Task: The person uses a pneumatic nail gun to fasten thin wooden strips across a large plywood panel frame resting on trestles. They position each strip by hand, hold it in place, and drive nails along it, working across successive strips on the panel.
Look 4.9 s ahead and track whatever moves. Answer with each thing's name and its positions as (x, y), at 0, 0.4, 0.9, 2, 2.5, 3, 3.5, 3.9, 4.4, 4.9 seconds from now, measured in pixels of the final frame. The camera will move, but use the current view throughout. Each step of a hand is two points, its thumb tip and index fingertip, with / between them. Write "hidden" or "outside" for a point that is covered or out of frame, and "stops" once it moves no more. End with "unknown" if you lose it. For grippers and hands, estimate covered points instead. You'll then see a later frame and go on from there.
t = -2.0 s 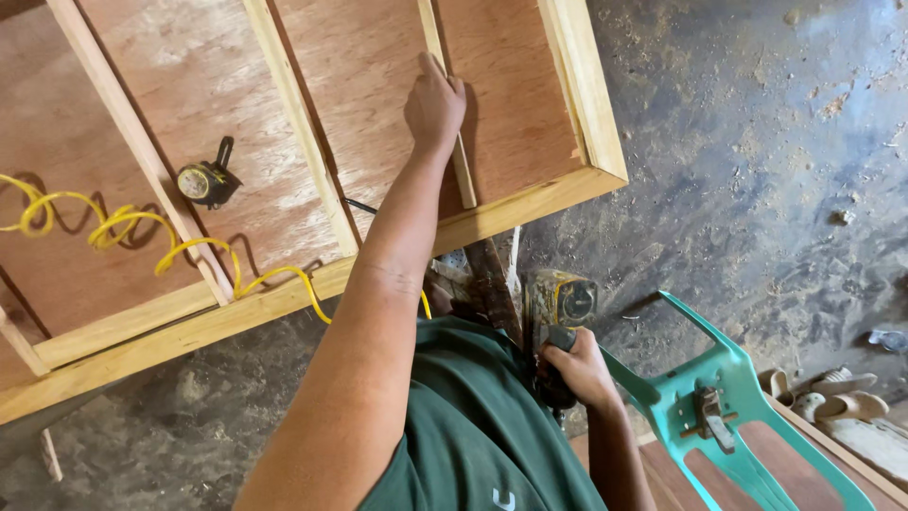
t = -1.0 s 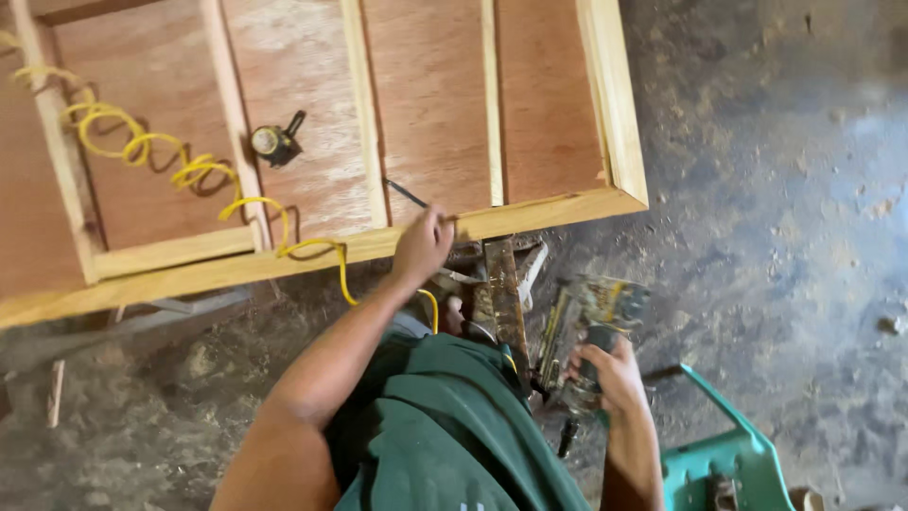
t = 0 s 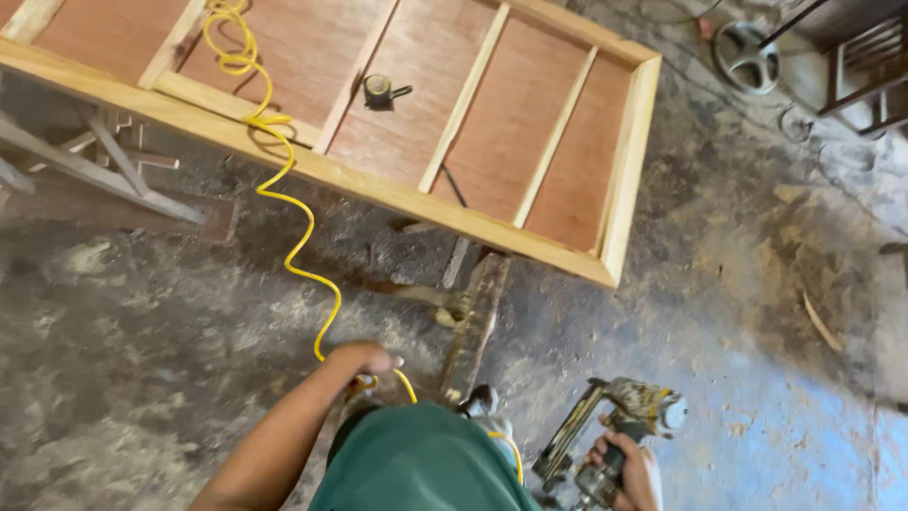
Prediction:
pneumatic nail gun: (616, 434) (649, 410) (628, 339) (601, 276) (598, 269) (591, 258) (584, 256) (579, 245) (570, 237) (568, 239)
yellow coiled air hose: (281, 192) (387, 190) (387, 206) (426, 187) stops
left hand: (402, 361)/(380, 368) (504, 343)/(481, 341) (495, 320)/(485, 316) (534, 237)/(518, 237) (535, 237)/(518, 237) (548, 201)/(528, 190) (538, 195)/(527, 184) stops
right hand: (610, 433)/(601, 421) (638, 415)/(633, 408) (622, 354)/(612, 340) (603, 294)/(604, 295) (599, 285)/(601, 284) (593, 272)/(586, 270) (587, 272)/(581, 270) (582, 260)/(577, 259) (573, 248)/(571, 250) (571, 249)/(568, 251)

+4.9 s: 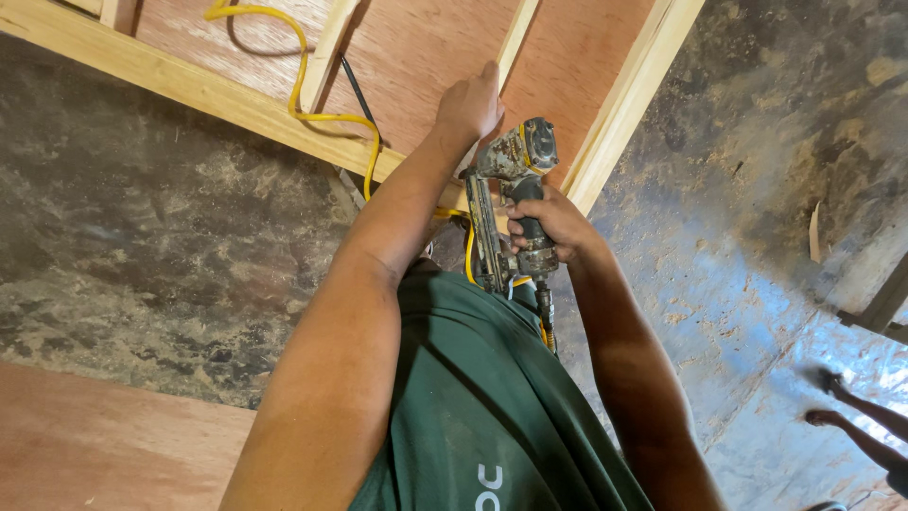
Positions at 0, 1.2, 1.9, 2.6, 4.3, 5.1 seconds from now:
pneumatic nail gun: (514, 193) (511, 209) (481, 140) (493, 161) outside outside
yellow coiled air hose: (295, 99) (295, 99) (295, 99) (295, 99) outside outside
thin wooden strip: (515, 37) outside stops
left hand: (499, 97)/(488, 75) (464, 229)/(461, 237) (512, 202)/(522, 204) (474, 215)/(472, 198) outside outside
right hand: (512, 211)/(510, 208) (530, 216)/(508, 212) (450, 124)/(478, 153) (481, 166)/(488, 176) outside outside

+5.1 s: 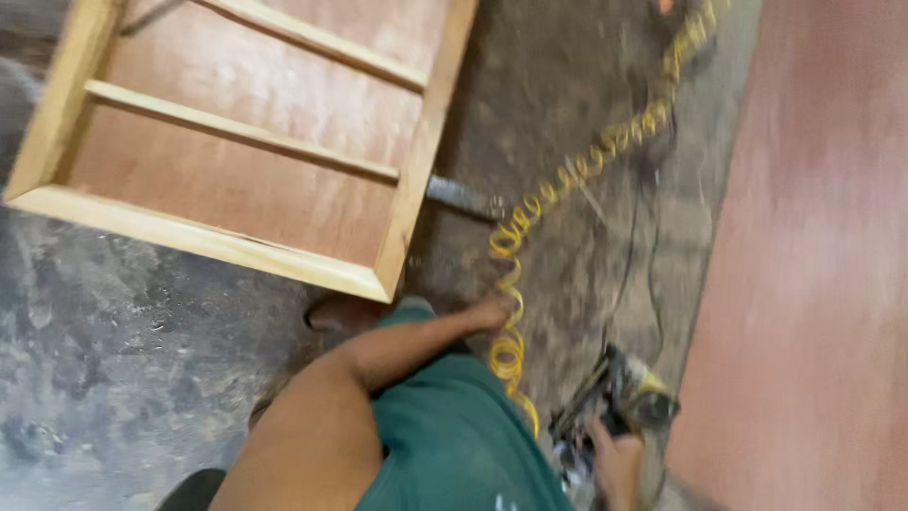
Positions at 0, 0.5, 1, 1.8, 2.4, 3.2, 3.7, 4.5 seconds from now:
pneumatic nail gun: (613, 416) (600, 239) (477, 132) (431, 119) (401, 109) (391, 112) (388, 112) (401, 114)
yellow coiled air hose: (518, 234) outside stops
thin wooden strip: (241, 132) (241, 132) (241, 132) (226, 115) (229, 118) (251, 124) (244, 122) (259, 125)
left hand: (513, 310)/(513, 313) (412, 218)/(416, 215) (351, 175)/(343, 184) (359, 161)/(334, 167) (363, 151)/(336, 152) (367, 149)/(342, 157) (364, 150)/(341, 156) (363, 206)/(359, 207)
right hand: (591, 420)/(588, 427) (593, 269)/(591, 258) (488, 152)/(485, 150) (463, 122)/(453, 119) (417, 109)/(407, 119) (407, 115)/(402, 124) (403, 116)/(399, 127) (412, 99)/(407, 122)

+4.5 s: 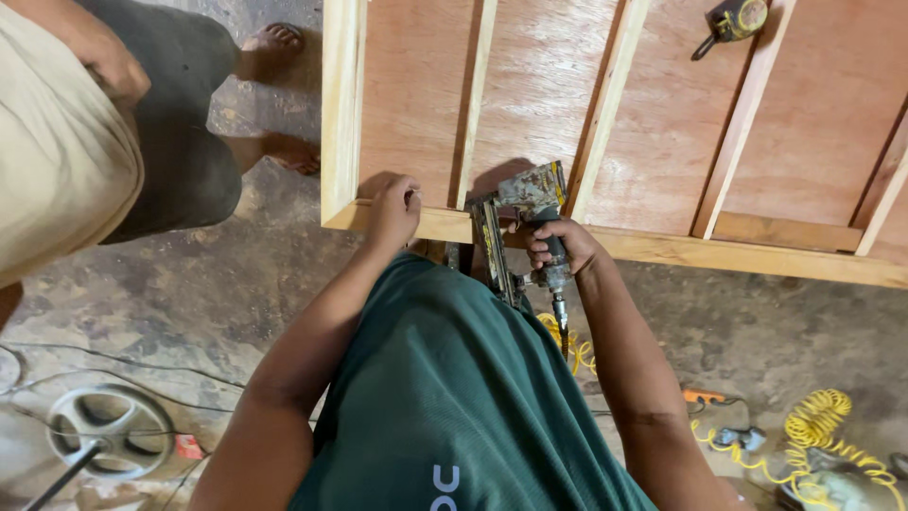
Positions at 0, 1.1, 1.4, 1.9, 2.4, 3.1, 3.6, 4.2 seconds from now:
pneumatic nail gun: (524, 221) (473, 183) (514, 223) (639, 297) (660, 289) (580, 259) (568, 261) (568, 262)
pale wooden strip: (610, 97) (610, 97) (610, 97) (610, 97) (622, 102) (620, 101) (618, 121) (617, 112)
left hand: (418, 193)/(416, 188) (507, 207)/(527, 213) (521, 249)/(526, 259) (558, 195)/(549, 190) (572, 200)/(551, 190) (582, 171)/(557, 186) (593, 193)/(567, 190) (594, 193)/(569, 177)
right hand: (540, 234)/(518, 228) (433, 182)/(464, 202) (503, 235)/(514, 244) (635, 319)/(634, 311) (646, 307)/(653, 311) (588, 288)/(593, 261) (557, 275)/(564, 266) (558, 274)/(564, 268)

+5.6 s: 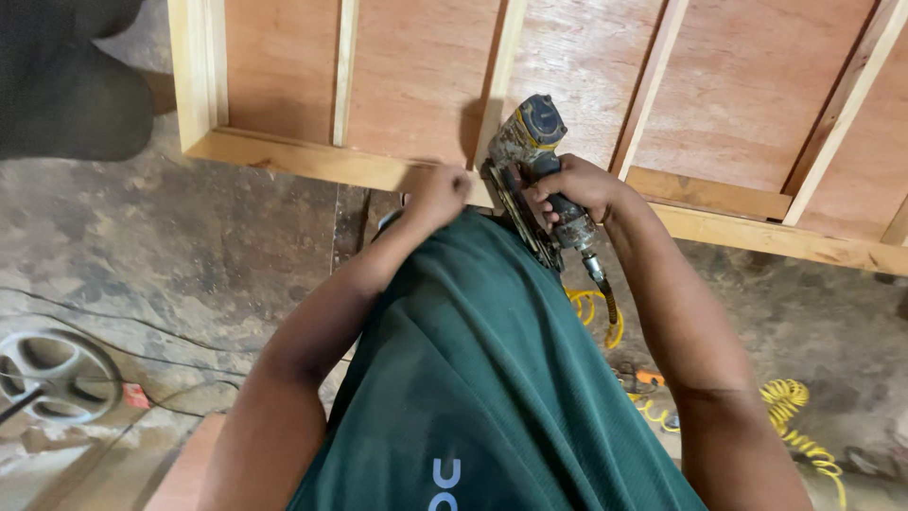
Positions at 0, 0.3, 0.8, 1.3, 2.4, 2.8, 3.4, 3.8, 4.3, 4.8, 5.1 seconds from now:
pneumatic nail gun: (535, 173) (534, 176) (531, 176) (557, 189) (494, 150) (487, 158) (647, 302) (699, 314) (795, 307) (824, 272) (844, 260)
left hand: (470, 181)/(467, 183) (509, 224)/(508, 218) (507, 228)/(500, 229) (519, 228)/(517, 234) (544, 182)/(549, 189) (545, 199)/(551, 206) (699, 381)/(760, 349) outside (754, 193)/(753, 170) (789, 191)/(760, 158) (766, 191)/(754, 149)
right hand: (536, 196)/(529, 191) (534, 197)/(529, 191) (530, 197)/(526, 193) (570, 201)/(551, 198) (487, 176)/(506, 181) (487, 190)/(502, 193) (632, 314)/(636, 310) (688, 331)/(688, 328) (781, 313)/(778, 312) (813, 286)/(812, 287) (835, 278)/(827, 273)

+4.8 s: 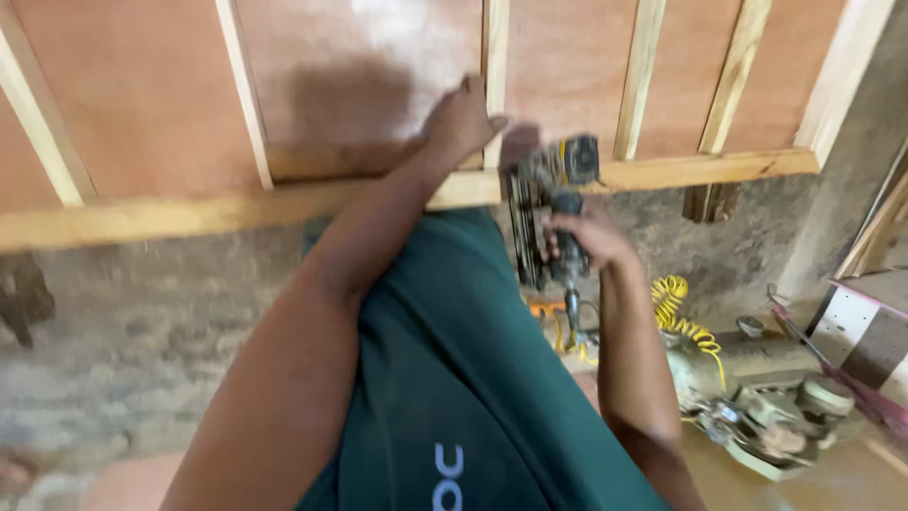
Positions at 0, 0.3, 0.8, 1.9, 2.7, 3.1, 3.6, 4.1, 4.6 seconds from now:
pneumatic nail gun: (553, 203) (561, 187) (545, 170) (541, 172) (554, 169) (559, 163) (547, 155) (545, 157) (544, 165)
left hand: (507, 119)/(477, 86) (499, 120)/(476, 74) (499, 119)/(477, 79) (503, 119)/(479, 78) (337, 136)/(327, 112) (281, 149)/(233, 130) (417, 159)/(418, 130) (425, 157)/(431, 136) (425, 158)/(432, 136)
right hand: (545, 221)/(548, 221) (555, 210)/(552, 205) (546, 189)/(540, 190) (540, 190)/(533, 186) (575, 175)/(551, 174) (578, 176)/(557, 170) (552, 181)/(537, 168) (550, 183)/(542, 175) (547, 189)/(536, 181)

